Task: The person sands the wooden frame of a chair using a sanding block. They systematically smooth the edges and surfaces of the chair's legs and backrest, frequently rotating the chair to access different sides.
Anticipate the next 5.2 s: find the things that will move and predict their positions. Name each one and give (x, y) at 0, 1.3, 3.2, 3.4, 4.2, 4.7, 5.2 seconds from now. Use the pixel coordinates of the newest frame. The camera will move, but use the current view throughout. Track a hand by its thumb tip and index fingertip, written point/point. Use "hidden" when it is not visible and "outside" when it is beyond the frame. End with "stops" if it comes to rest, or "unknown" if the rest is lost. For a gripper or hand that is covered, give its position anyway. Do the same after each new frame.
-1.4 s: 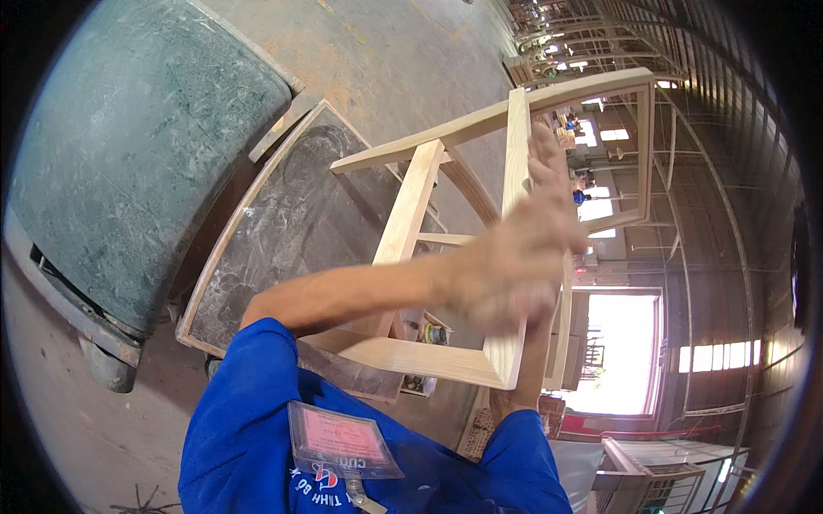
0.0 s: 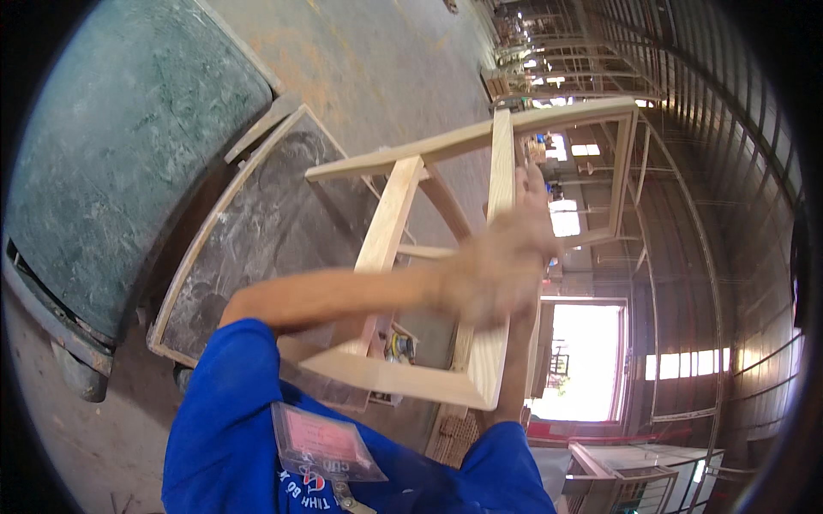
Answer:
gray sandpaper piece: hidden (524, 339) (432, 265) (463, 218) (472, 254) (479, 278) (430, 347)
left hand: (526, 305)/(515, 288) (582, 340)/(655, 202) (437, 366)/(423, 289) (444, 343)/(428, 269) (431, 348)/(408, 258) (392, 402)/(380, 271) (399, 438)/(390, 317)
right hand: (533, 194)/(529, 170) (539, 301)/(567, 229) (433, 273)/(417, 264) (452, 218)/(437, 214) (486, 254)/(472, 245) (452, 300)/(487, 278) (423, 344)/(445, 330)

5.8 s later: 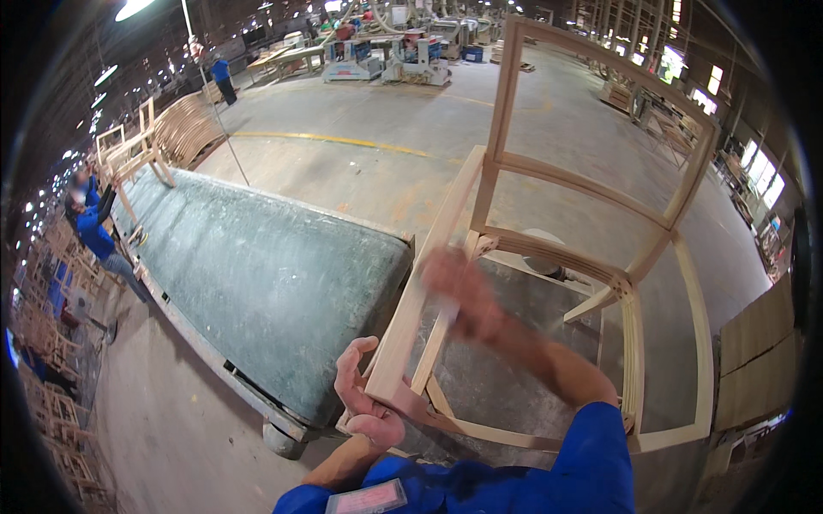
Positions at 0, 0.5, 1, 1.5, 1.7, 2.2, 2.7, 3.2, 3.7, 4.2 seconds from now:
gray sandpaper piece: (444, 303) (417, 288) (466, 179) (512, 402) (519, 396) (409, 364) (404, 376) (430, 388) (318, 415) (342, 374)
left hand: (356, 432)/(351, 346) (339, 428)/(341, 342) (362, 427)/(361, 336) (365, 430)/(402, 357) (412, 414)/(422, 369) (366, 416)/(337, 332) (335, 414)/(342, 335) (369, 423)/(358, 333) (310, 428)/(322, 402) (346, 383)/(341, 366)
right hand: (444, 291)/(432, 272) (411, 356)/(399, 348) (474, 185)/(470, 182) (521, 413)/(484, 397) (540, 395)/(522, 397) (407, 382)/(408, 365) (394, 397)/(402, 377) (424, 408)/(424, 394) (395, 398)/(414, 380) (397, 418)/(401, 364)

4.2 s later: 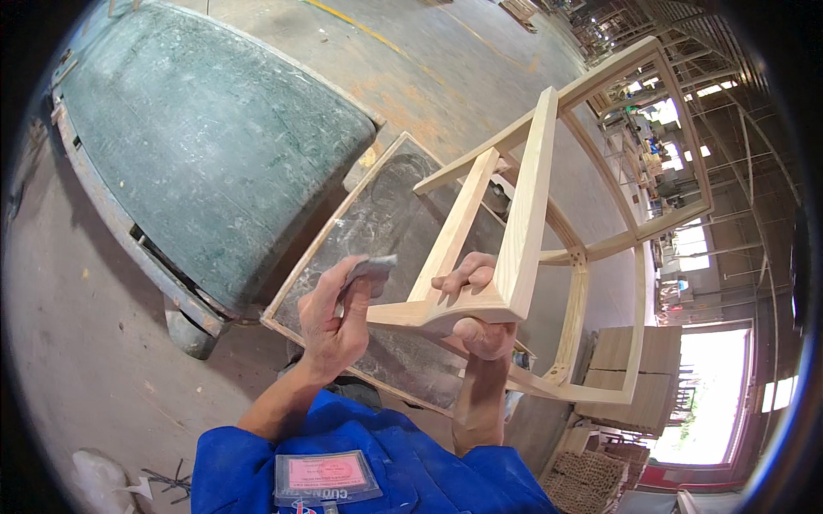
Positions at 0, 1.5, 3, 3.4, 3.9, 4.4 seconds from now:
gray sandpaper piece: (369, 272) (484, 292) (428, 290) (412, 368) (516, 390) (603, 381)
left hand: (371, 285)/(371, 261) (443, 326)/(480, 281) (430, 310)/(418, 267) (398, 385)/(383, 353) (513, 395)/(515, 376) (584, 401)/(603, 389)
right hand: (462, 341)/(473, 276) (543, 309)/(527, 255) (444, 303)/(422, 267) (559, 413)/(576, 397) (587, 388)/(601, 370) (611, 382)/(613, 366)

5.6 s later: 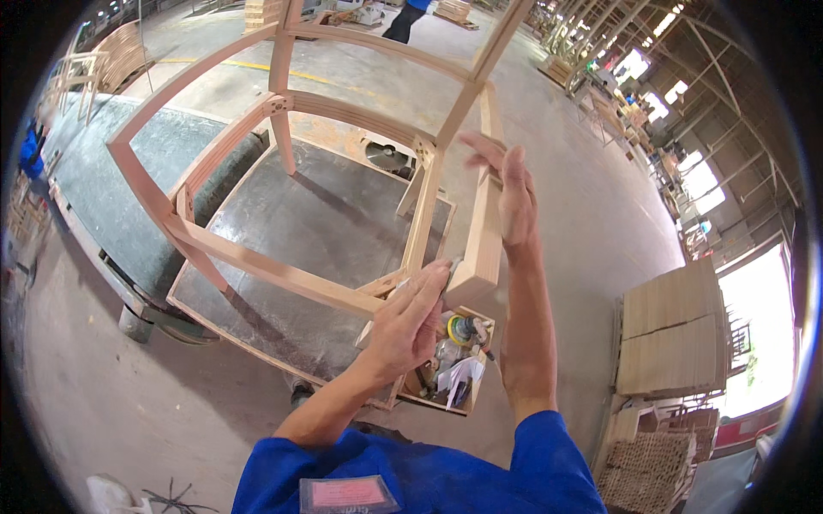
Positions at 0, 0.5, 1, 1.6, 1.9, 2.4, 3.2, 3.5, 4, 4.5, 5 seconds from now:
gray sandpaper piece: (453, 271) (446, 273) (339, 248) (540, 371) (452, 250) (424, 287) (450, 244) (497, 185) (497, 326) (415, 367) hidden
left hand: (437, 296)/(449, 261) (417, 283)/(437, 252) (334, 254)/(337, 234) (533, 330)/(569, 278) (527, 214)/(516, 180) (511, 218)/(500, 187) (522, 203)/(501, 185) (485, 247)/(470, 196) (504, 320)/(469, 255) (497, 264)/(463, 243) (481, 131)/(469, 109)
right hand: (510, 144)/(460, 134) (502, 178)/(485, 165) (452, 307)/(459, 292) (523, 345)/(527, 322) (444, 279)/(444, 278) (413, 312)/(438, 273) (453, 248)/(441, 259) (510, 182)/(492, 178) (507, 319)/(497, 318) (413, 374)/(415, 372) (420, 319)/(424, 303)

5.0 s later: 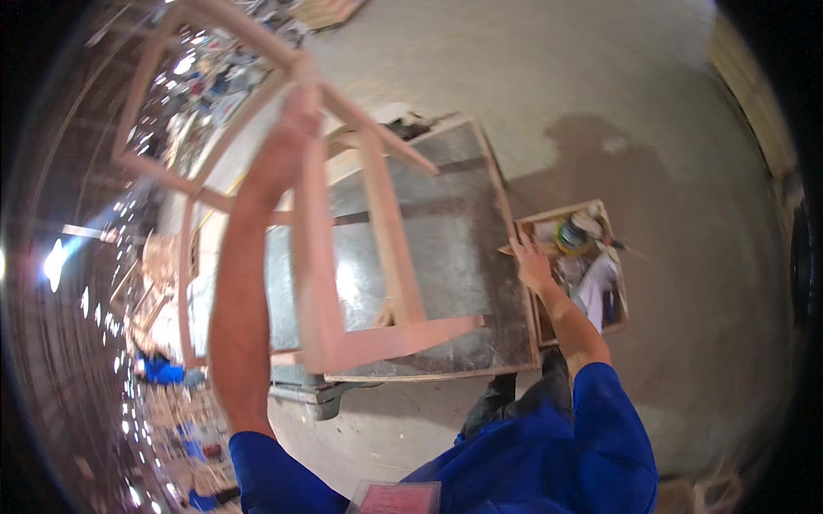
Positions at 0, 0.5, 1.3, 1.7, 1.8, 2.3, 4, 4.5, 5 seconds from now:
wooden-handled wire brush: (522, 249) (511, 253) (341, 439) (311, 402) (275, 379) (319, 355) (349, 266) (355, 308) (366, 356)
left hand: (314, 121)/(304, 103) (335, 207)/(322, 183) (313, 490)/(326, 403) (302, 429)/(316, 368) (273, 403)/(282, 341) (304, 365)/(308, 322) (316, 285)/(335, 248) (309, 284)/(312, 245) (391, 394)/(357, 345)
right hand: (520, 260)/(513, 242) (506, 262)/(501, 249) (412, 463)/(357, 481) (385, 436)/(324, 453) (379, 426)/(320, 438) (361, 348)/(368, 295) (384, 325)/(392, 306) (385, 326)/(387, 306) (396, 316)/(397, 236)

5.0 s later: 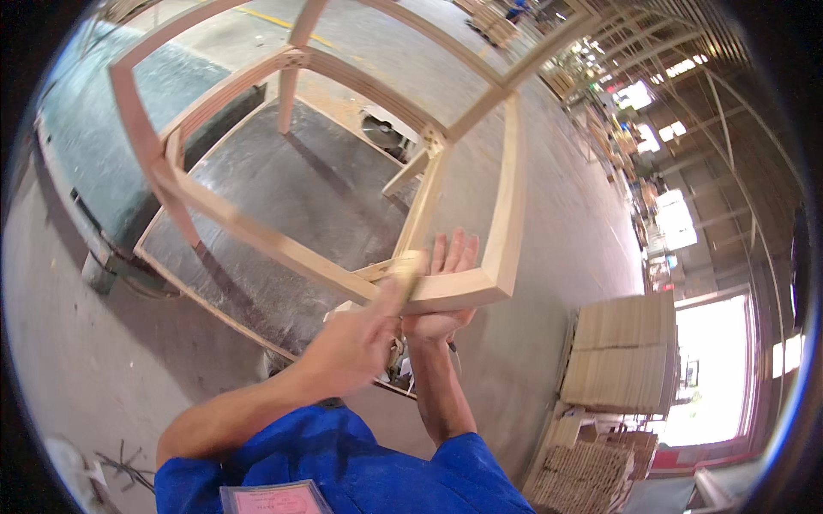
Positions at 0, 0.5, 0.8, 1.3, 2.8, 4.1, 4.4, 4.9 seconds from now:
wooden-handled wire brush: (399, 283) (379, 285) (413, 277) (486, 226) (501, 228) (508, 188) (514, 144) (500, 273)
left hand: (404, 329)/(416, 271) (404, 317)/(397, 262) (415, 322)/(413, 262) (453, 262)/(484, 225) (502, 220)/(510, 208) (494, 167)/(510, 159) (494, 126)/(475, 102) (482, 285)/(472, 236)
right hand: (476, 280)/(467, 234) (472, 274)/(463, 228) (476, 276)/(465, 231) (545, 157)/(520, 157) (534, 162)/(516, 161) (528, 174)/(511, 168) (509, 157)/(504, 149) (483, 140)/(463, 144)

